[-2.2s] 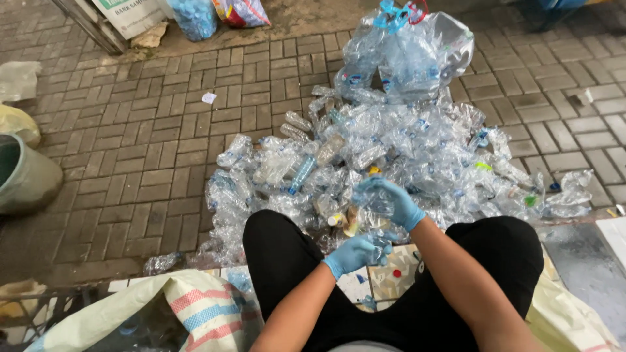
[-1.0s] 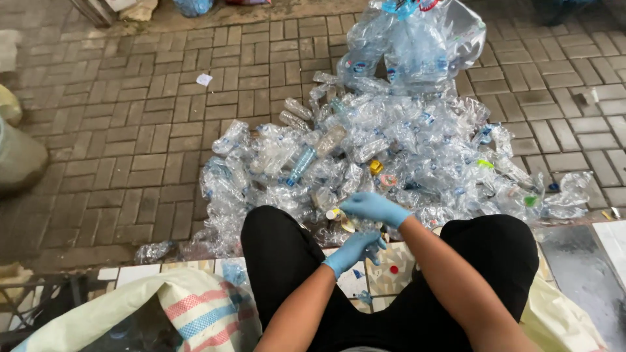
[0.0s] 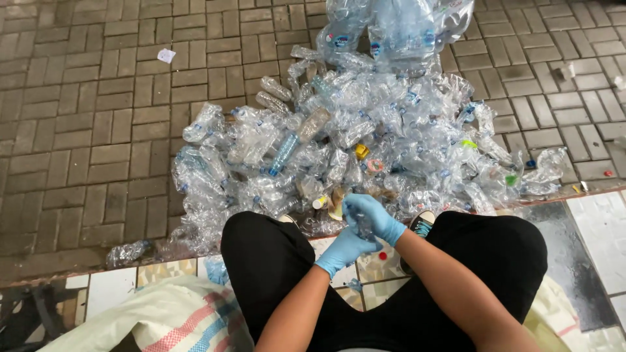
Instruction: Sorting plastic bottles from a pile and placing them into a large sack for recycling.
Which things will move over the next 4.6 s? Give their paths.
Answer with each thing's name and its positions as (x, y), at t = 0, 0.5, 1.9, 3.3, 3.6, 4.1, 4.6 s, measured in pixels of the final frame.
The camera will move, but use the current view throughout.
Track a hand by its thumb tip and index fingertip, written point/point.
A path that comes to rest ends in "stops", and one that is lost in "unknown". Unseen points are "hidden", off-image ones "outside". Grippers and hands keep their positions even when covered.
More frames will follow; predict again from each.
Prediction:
clear plastic bottle: (363, 225) (351, 207) (376, 221) (363, 180) (357, 181) (333, 164) (207, 254)
left hand: (381, 249)/(374, 239) (368, 224)/(356, 215) (373, 236)/(399, 230) (384, 201)/(373, 187) (372, 198)/(361, 177) (338, 180)/(335, 175) (233, 260)/(200, 246)
right hand: (349, 195)/(344, 207) (344, 191)/(349, 195) (414, 186)/(390, 175) (358, 160)/(354, 151) (352, 160)/(347, 155) (331, 151)/(329, 147) (197, 255)/(178, 238)

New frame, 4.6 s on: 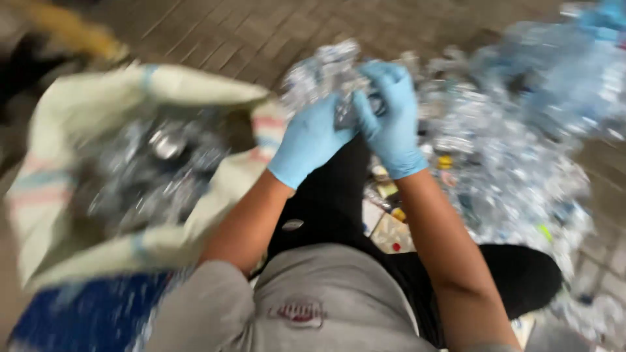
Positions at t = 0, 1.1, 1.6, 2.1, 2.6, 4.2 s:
large striped woven sack: (147, 171) (130, 188) (107, 188) (114, 197) (79, 190) (82, 182)
left hand: (355, 131)/(342, 103) (9, 238)/outside outside outside outside (84, 240)/(57, 201)
right hand: (355, 95)/(361, 70) (210, 198)/(178, 160) (211, 151)/(205, 146) (212, 139)/(211, 126) (237, 102)/(229, 94) unknown

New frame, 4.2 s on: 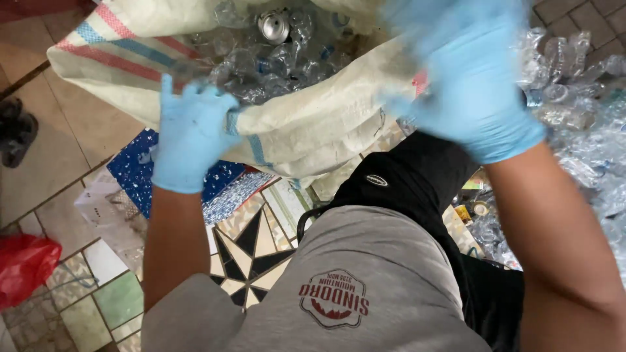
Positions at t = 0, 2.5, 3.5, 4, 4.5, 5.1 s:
large striped woven sack: (254, 83) (390, 38) stops
clear plastic bottle with blue neck ring: hidden hidden outside (588, 210) (525, 246) (503, 233)

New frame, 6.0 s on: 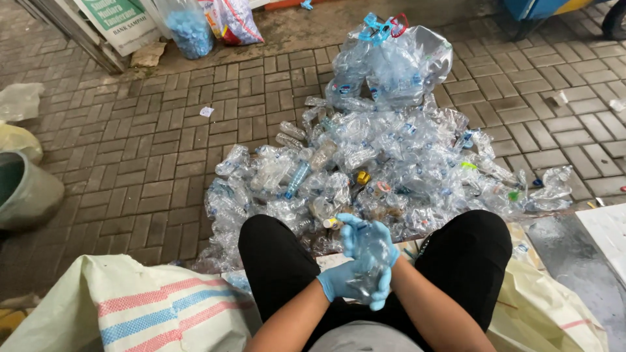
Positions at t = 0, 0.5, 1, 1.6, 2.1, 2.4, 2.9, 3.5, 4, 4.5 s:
large striped woven sack: (132, 308) (132, 308) (132, 308) (132, 308) (132, 308) (132, 308) (132, 308) (132, 308) (132, 308) outside
clear plastic bottle with blue neck ring: (370, 259) (367, 258) (361, 231) (372, 231) (375, 250) (370, 239) (371, 233) (346, 232) outside hidden
left hand: (370, 260)/(379, 283) (369, 262)/(373, 261) (371, 251)/(369, 242) (387, 245)/(384, 244) (361, 248)/(390, 261) (378, 252)/(380, 243) (386, 257)/(373, 235) (351, 253)/(349, 236) outside outside
right hand: (373, 223)/(342, 220) (351, 212)/(348, 222) (354, 212)/(354, 217) (370, 190)/(354, 199) (389, 188)/(350, 190) (371, 190)/(360, 198) (366, 199)/(365, 213) (331, 206)/(330, 201) (262, 239)/(243, 222) (248, 236)/(233, 226)

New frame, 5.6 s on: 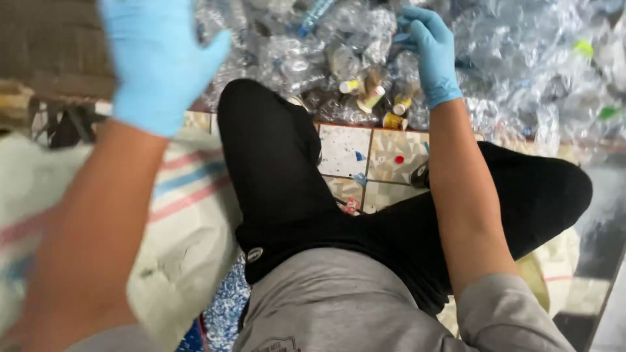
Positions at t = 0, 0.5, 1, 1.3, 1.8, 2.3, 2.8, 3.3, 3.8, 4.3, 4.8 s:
brown-stained crushed plastic bottle: hidden (403, 86) (403, 86) (406, 88) (400, 47) (345, 13) (334, 5) outside hidden outside outside
yellow plastic cup: (402, 104) (402, 104) (402, 104) (381, 100) (378, 70) (376, 53) (383, 63) (236, 35) outside outside outside
right hand: (416, 27)/(408, 14) (420, 74)/(418, 72) (400, 66)/(410, 95) (394, 77)/(402, 93) (365, 64)/(386, 60) (365, 64)/(383, 42) (372, 76)/(403, 42) (229, 75)/outside outside outside outside

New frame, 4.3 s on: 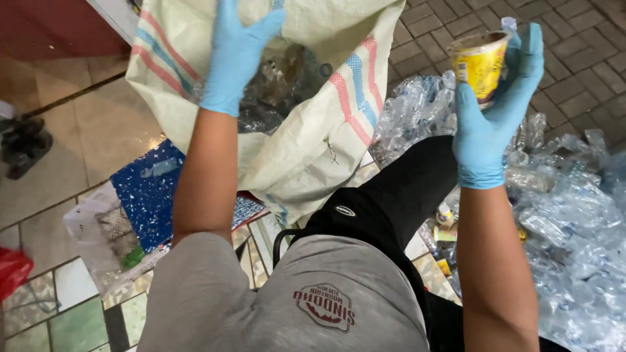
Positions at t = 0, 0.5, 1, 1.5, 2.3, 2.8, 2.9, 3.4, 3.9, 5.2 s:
yellow plastic cup: (479, 66) (401, 69) (398, 79) (390, 83) (373, 114) (364, 102) (366, 104) (364, 133) (307, 39) hidden
left hand: (279, 14)/outside (410, 87)/(410, 42) (414, 94)/(408, 41) (404, 94)/(402, 57) (372, 136)/(377, 89) (370, 115)/(374, 80) (369, 105)/(373, 79) (378, 128)/(369, 112) (322, 56)/(306, 11) unknown
right hand: (462, 87)/(533, 36) (394, 86)/(418, 54) (389, 100)/(400, 72) (381, 98)/(385, 82) (356, 116)/(369, 100) (362, 133)/(369, 69) (359, 140)/(369, 74) (362, 123)/(371, 115) (397, 113)/(399, 77) (575, 264)/(580, 256)

